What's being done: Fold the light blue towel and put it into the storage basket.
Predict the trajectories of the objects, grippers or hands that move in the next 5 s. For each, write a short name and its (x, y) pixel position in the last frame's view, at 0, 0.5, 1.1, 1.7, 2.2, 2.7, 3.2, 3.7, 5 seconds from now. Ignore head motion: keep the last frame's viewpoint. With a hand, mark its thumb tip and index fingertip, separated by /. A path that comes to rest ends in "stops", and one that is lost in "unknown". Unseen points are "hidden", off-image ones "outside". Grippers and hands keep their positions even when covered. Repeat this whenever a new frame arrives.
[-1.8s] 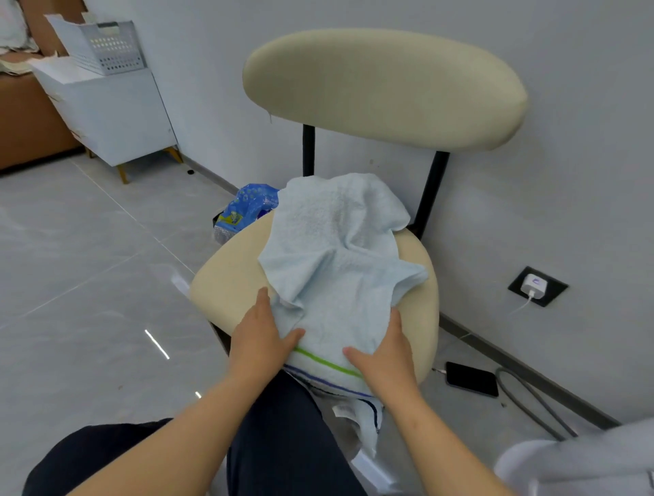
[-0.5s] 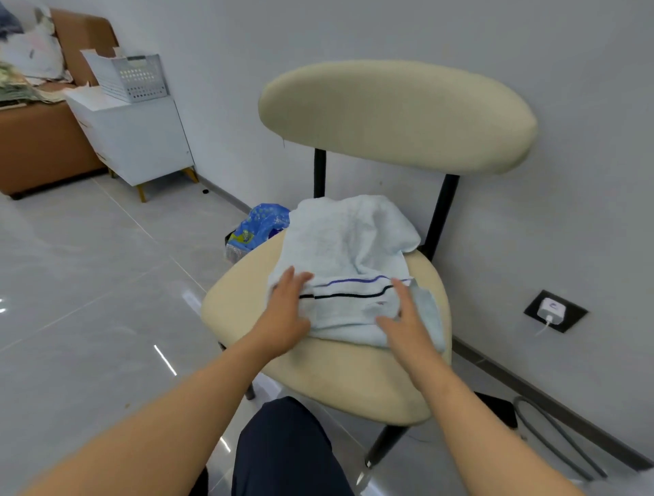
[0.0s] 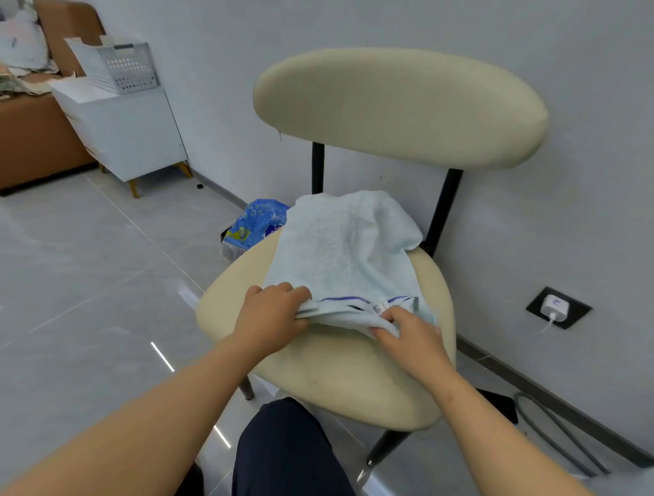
light blue towel with black, blue and green stripes: (347, 264) (347, 363) (354, 358) (354, 317) (355, 308) (361, 322) (356, 309) (336, 363) (348, 335)
left hand: (304, 306)/(306, 295) (267, 435)/(265, 423) (304, 282)/(298, 291) (293, 210)/(294, 210) (324, 245)/(325, 222) (290, 331)/(253, 306) (274, 320)/(268, 315) (230, 394)/(227, 373) (311, 224)/(311, 224)
right hand: (373, 319)/(380, 327) (360, 463)/(398, 466) (423, 314)/(425, 321) (448, 249)/(444, 245) (392, 264)/(411, 229) (348, 418)/(356, 340) (379, 371)/(359, 366) (331, 414)/(352, 435) (441, 289)/(441, 292)

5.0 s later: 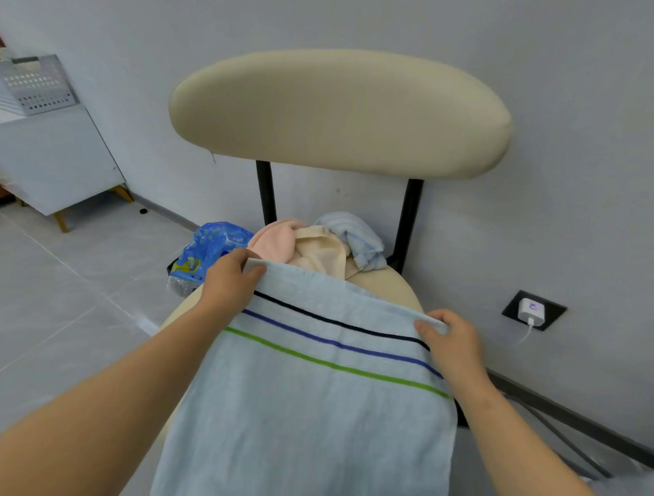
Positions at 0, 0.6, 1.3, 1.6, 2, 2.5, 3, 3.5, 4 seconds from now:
light blue towel with black, blue and green stripes: (317, 394) (317, 388) (319, 376) (316, 373) (318, 370) (317, 362) (316, 356) (315, 358) (318, 354)
left hand: (259, 261)/(260, 260) (264, 266)/(262, 263) (248, 252)/(248, 253) (245, 256)/(245, 260) (248, 237)/(241, 242) (239, 247)/(240, 250) (240, 248)/(241, 252) (241, 249)/(242, 252) (232, 241)/(234, 243)
right hand: (417, 319)/(417, 325) (392, 322)/(400, 322) (417, 282)/(414, 280) (391, 294)/(392, 295) (390, 304)/(394, 298) (394, 273)/(401, 273) (374, 289)/(384, 284) (365, 281)/(368, 278) (378, 264)/(383, 261)

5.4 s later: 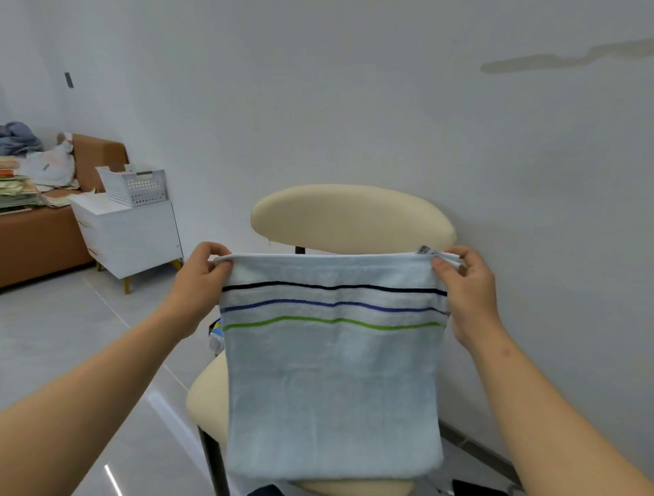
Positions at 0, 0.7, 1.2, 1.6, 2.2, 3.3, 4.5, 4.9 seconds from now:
light blue towel with black, blue and green stripes: (334, 366) (324, 391) (322, 401) (318, 406) (321, 402) (321, 394) (329, 413) (329, 407)
left hand: (229, 256)/(233, 256) (247, 295)/(261, 293) (266, 334)/(283, 315) (311, 423)/(313, 400) outside/(327, 436) (283, 463)/(324, 443) (247, 418)/(255, 417) (244, 387)/(256, 378)
right hand: (432, 256)/(439, 253) (411, 311)/(413, 305) (387, 333)/(391, 316) (339, 453)/(334, 450) outside/(337, 447) (366, 476)/(337, 451) (418, 435)/(407, 439) (434, 410)/(428, 395)

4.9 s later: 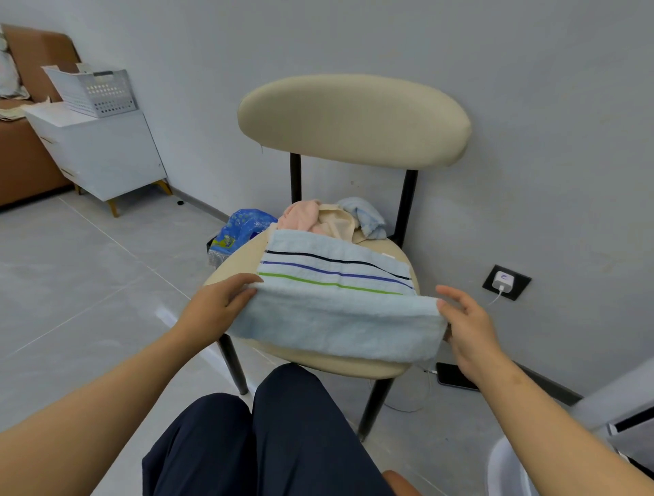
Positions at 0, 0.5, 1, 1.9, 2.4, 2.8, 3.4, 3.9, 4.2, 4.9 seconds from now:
light blue towel with black, blue and green stripes: (337, 302) (336, 298) (335, 300) (333, 305) (335, 308) (335, 308) (324, 328) (325, 320) (327, 317) (332, 322)
left hand: (253, 286)/(263, 278) (262, 255)/(265, 256) (273, 295)/(265, 294) (257, 262)/(251, 264) (264, 255)/(261, 260) (267, 259)/(262, 262) (244, 278)/(242, 298) (249, 280)/(231, 281) (314, 301)/(317, 280) (319, 283)/(322, 273)
right hand: (437, 301)/(433, 288) (427, 283)/(424, 281) (409, 305)/(411, 312) (420, 261)/(418, 265) (411, 273)/(410, 274) (407, 272)/(408, 277) (395, 289)/(400, 298) (390, 278)/(406, 272) (344, 297)/(354, 279) (367, 283)/(372, 279)

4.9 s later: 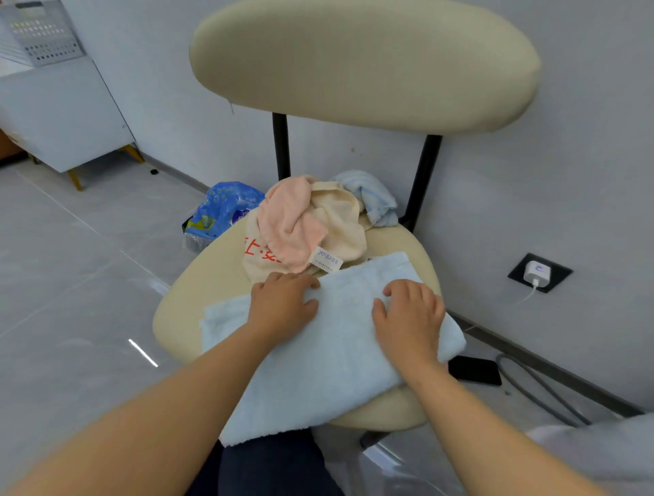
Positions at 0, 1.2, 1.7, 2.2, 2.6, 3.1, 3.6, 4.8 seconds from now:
light blue towel with black, blue and green stripes: (332, 348) (348, 369) (344, 368) (342, 372) (354, 358) (340, 357) (320, 338) (323, 338)
left hand: (314, 295)/(318, 279) (312, 307)/(301, 326) (298, 309)/(295, 327) (295, 290)/(302, 309) (266, 268)/(246, 306) (267, 272)/(279, 276) (287, 315)/(278, 295) (267, 303)/(267, 264)
right hand: (379, 296)/(383, 288) (388, 343)/(429, 334) (403, 339)/(418, 313) (421, 328)/(428, 296) (439, 303)/(468, 247) (439, 286)/(456, 247) (354, 335)/(379, 277) (373, 300)/(370, 262)

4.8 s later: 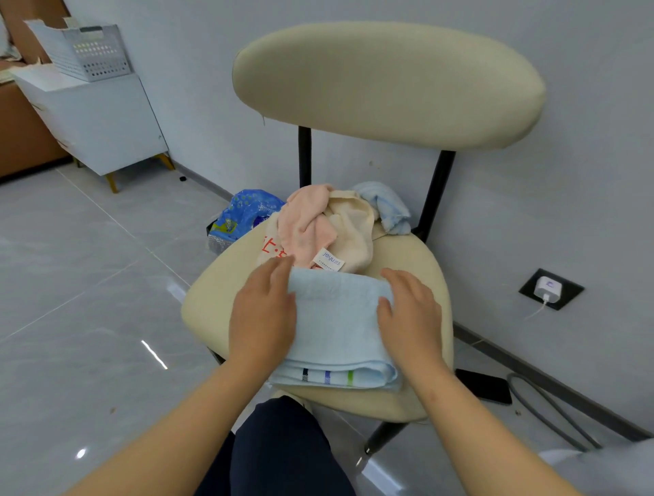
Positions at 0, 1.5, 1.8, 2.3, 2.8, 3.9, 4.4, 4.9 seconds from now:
light blue towel with black, blue and green stripes: (335, 327) (333, 334) (327, 334) (288, 281) (208, 146) outside outside outside
left hand: (287, 291)/(288, 257) (307, 323)/(268, 307) (310, 322)/(296, 316) (251, 252)/(248, 254) (156, 116)/(162, 134) outside outside outside
right hand: (384, 295)/(382, 261) (364, 329)/(387, 305) (362, 322)/(372, 323) (326, 260)/(334, 259) (257, 127)/(268, 128) outside outside outside

